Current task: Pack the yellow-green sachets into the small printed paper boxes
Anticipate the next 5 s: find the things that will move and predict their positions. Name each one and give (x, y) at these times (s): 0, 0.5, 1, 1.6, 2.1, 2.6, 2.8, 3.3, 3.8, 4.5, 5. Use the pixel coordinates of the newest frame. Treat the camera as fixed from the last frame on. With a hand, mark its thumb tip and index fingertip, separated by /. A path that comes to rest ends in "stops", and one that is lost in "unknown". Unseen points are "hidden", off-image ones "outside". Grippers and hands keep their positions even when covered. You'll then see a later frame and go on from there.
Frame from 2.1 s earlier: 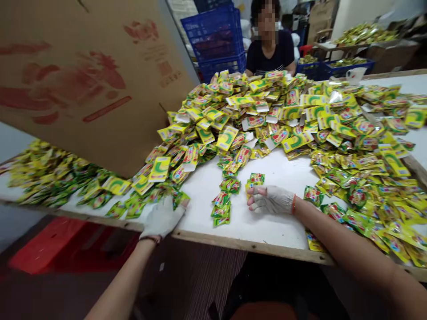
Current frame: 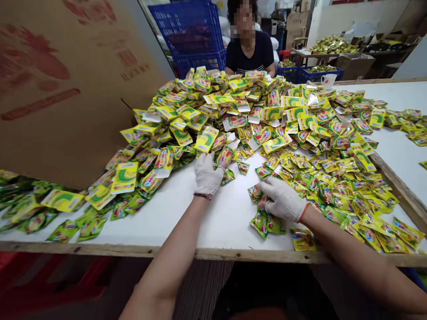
bunch of yellow-green sachets: hidden hidden hidden hidden hidden (284, 174) (272, 175) (273, 181) (272, 184) (275, 185) (269, 175)
left hand: (225, 162)/(218, 155) (233, 136)/(226, 138) (226, 174)/(220, 165) (394, 303)/(366, 275) (295, 198)/(293, 196) (282, 175)/(275, 174) (275, 177)/(269, 183) (271, 178)/(266, 188) (243, 164)/(238, 160) (262, 164)/(257, 166) (263, 169)/(258, 174)
right hand: (261, 201)/(259, 189) (281, 183)/(278, 175) stops

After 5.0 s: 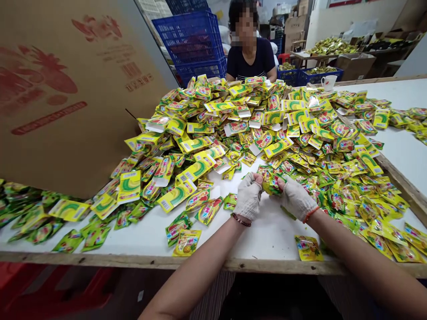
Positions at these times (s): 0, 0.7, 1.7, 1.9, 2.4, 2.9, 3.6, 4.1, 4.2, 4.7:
small printed paper box: (198, 199) (198, 199) (217, 191) (257, 194) (262, 198) (261, 195) (270, 210) (271, 239) stops
bunch of yellow-green sachets: (271, 181) (275, 186) (272, 192) (278, 185) (276, 191) (273, 190) hidden hidden hidden hidden
left hand: (265, 175)/(260, 180) (280, 187)/(275, 187) (226, 200)/(219, 186) (261, 202)/(258, 186) (265, 206)/(264, 190) (263, 201)/(261, 184) (272, 220)/(275, 202) (251, 160)/(253, 159) (252, 160)/(251, 154) (251, 172)/(247, 171)
right hand: (276, 178)/(275, 179) (277, 181)/(279, 180) (270, 185)/(272, 182) (277, 177)/(279, 175) (274, 183)/(275, 183) (276, 190)/(283, 195) (286, 208)/(283, 211) (277, 182)/(274, 181) (277, 181)/(278, 183) (268, 181)/(264, 173)

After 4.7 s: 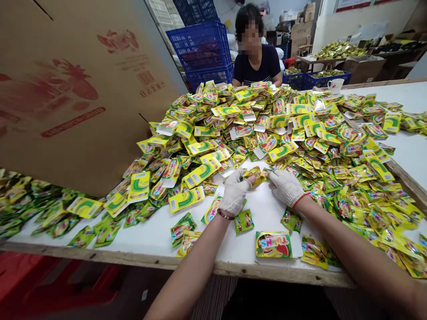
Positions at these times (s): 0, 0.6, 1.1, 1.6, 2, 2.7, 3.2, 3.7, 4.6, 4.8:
small printed paper box: (211, 211) (211, 211) (211, 211) (216, 210) (254, 194) (261, 199) (261, 198) (249, 230) (245, 245) (245, 245)
bunch of yellow-green sachets: (256, 176) (265, 192) (267, 190) (269, 190) (271, 186) (275, 193) (270, 193) hidden hidden hidden
left hand: (254, 176)/(250, 175) (264, 190)/(261, 190) (267, 187)/(264, 191) (218, 219)/(210, 210) (257, 204)/(251, 188) (259, 207)/(260, 189) (260, 205)/(258, 188) (251, 242)/(253, 216) (262, 194)/(256, 200) (245, 181)/(244, 190)
right hand: (271, 184)/(268, 177) (270, 196)/(271, 198) (266, 190)/(272, 186) (267, 190)/(268, 190) (270, 183)/(269, 182) (277, 193)/(277, 195) (275, 195)/(278, 199) (267, 214)/(270, 222) (260, 190)/(264, 190) (262, 193)/(267, 193)

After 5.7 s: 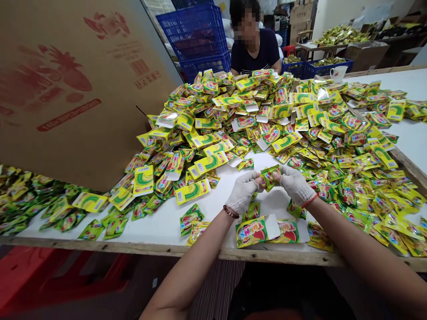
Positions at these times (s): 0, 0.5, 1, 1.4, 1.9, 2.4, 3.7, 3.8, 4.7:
small printed paper box: (193, 191) (193, 191) (193, 191) (205, 181) (266, 178) (267, 187) (258, 188) (243, 196) (232, 220)
bunch of yellow-green sachets: (270, 177) (265, 178) (272, 183) (268, 190) (279, 173) (279, 182) hidden hidden hidden
left hand: (265, 178)/(262, 179) (266, 175)/(263, 173) (226, 181)/(226, 177) (207, 183)/(205, 182) (271, 188)/(261, 168) (266, 193)/(267, 178) (260, 195)/(256, 176) (253, 209)/(247, 189) (253, 179)/(251, 175)

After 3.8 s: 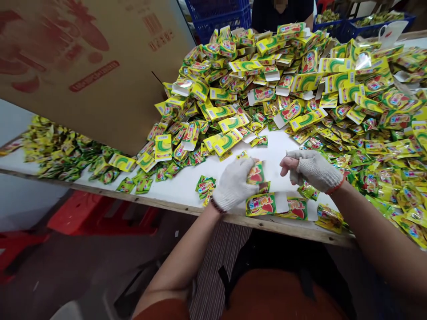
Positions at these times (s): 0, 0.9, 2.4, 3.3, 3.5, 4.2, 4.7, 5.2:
small printed paper box: (254, 172) (241, 192) (241, 192) hidden hidden hidden hidden hidden
small printed paper box: (228, 141) (228, 141) (260, 160) (277, 165) (273, 163) (278, 167) (274, 161) (271, 168)
bunch of yellow-green sachets: hidden (270, 162) (287, 159) (292, 159) (285, 160) (291, 167) (284, 158) hidden
left hand: (263, 185)/(259, 165) (266, 155)/(264, 152) (258, 157)/(265, 161) (273, 170)/(274, 155) (272, 169)/(270, 153) (274, 168)/(277, 156) (274, 167)/(274, 150) (277, 175)/(271, 156)
right hand: (281, 162)/(281, 169) (276, 162)/(279, 166) (283, 160)/(284, 159) (287, 157)/(288, 160) (285, 160)/(285, 162) (293, 165)/(299, 171) (286, 159)/(284, 160) (276, 174)/(272, 176)

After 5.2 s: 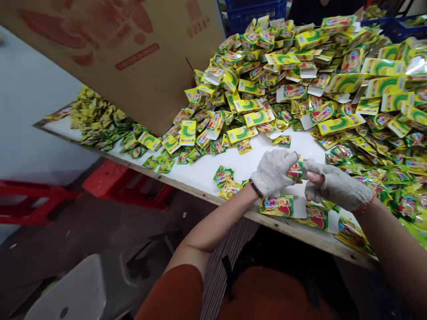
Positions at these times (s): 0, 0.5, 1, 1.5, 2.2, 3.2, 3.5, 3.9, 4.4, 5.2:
small printed paper box: (294, 170) (259, 195) stops
small printed paper box: (242, 133) (242, 133) (242, 133) (242, 133) (242, 133) (290, 162) (293, 154) (292, 163) (296, 165) (287, 157)
bunch of yellow-green sachets: (230, 187) (223, 182) (218, 178) (303, 152) (306, 155) (319, 159) (326, 152) (310, 167) (314, 162) hidden
left hand: (300, 178)/(296, 157) (251, 188)/(252, 164) (221, 177)/(219, 175) (296, 145)/(283, 143) (304, 158)/(295, 152) (293, 153)/(288, 162) (286, 163)/(290, 144) (282, 169)/(293, 153) (291, 172)/(297, 158) (281, 164)/(292, 147)
right hand: (305, 177)/(297, 178) (299, 171)/(295, 170) (296, 173)/(292, 171) (302, 164)/(299, 161) (306, 157)/(310, 154) (315, 156)/(308, 148) (324, 146)/(317, 143) (307, 164)/(303, 164) (312, 158)/(309, 161) (301, 170)/(299, 171)

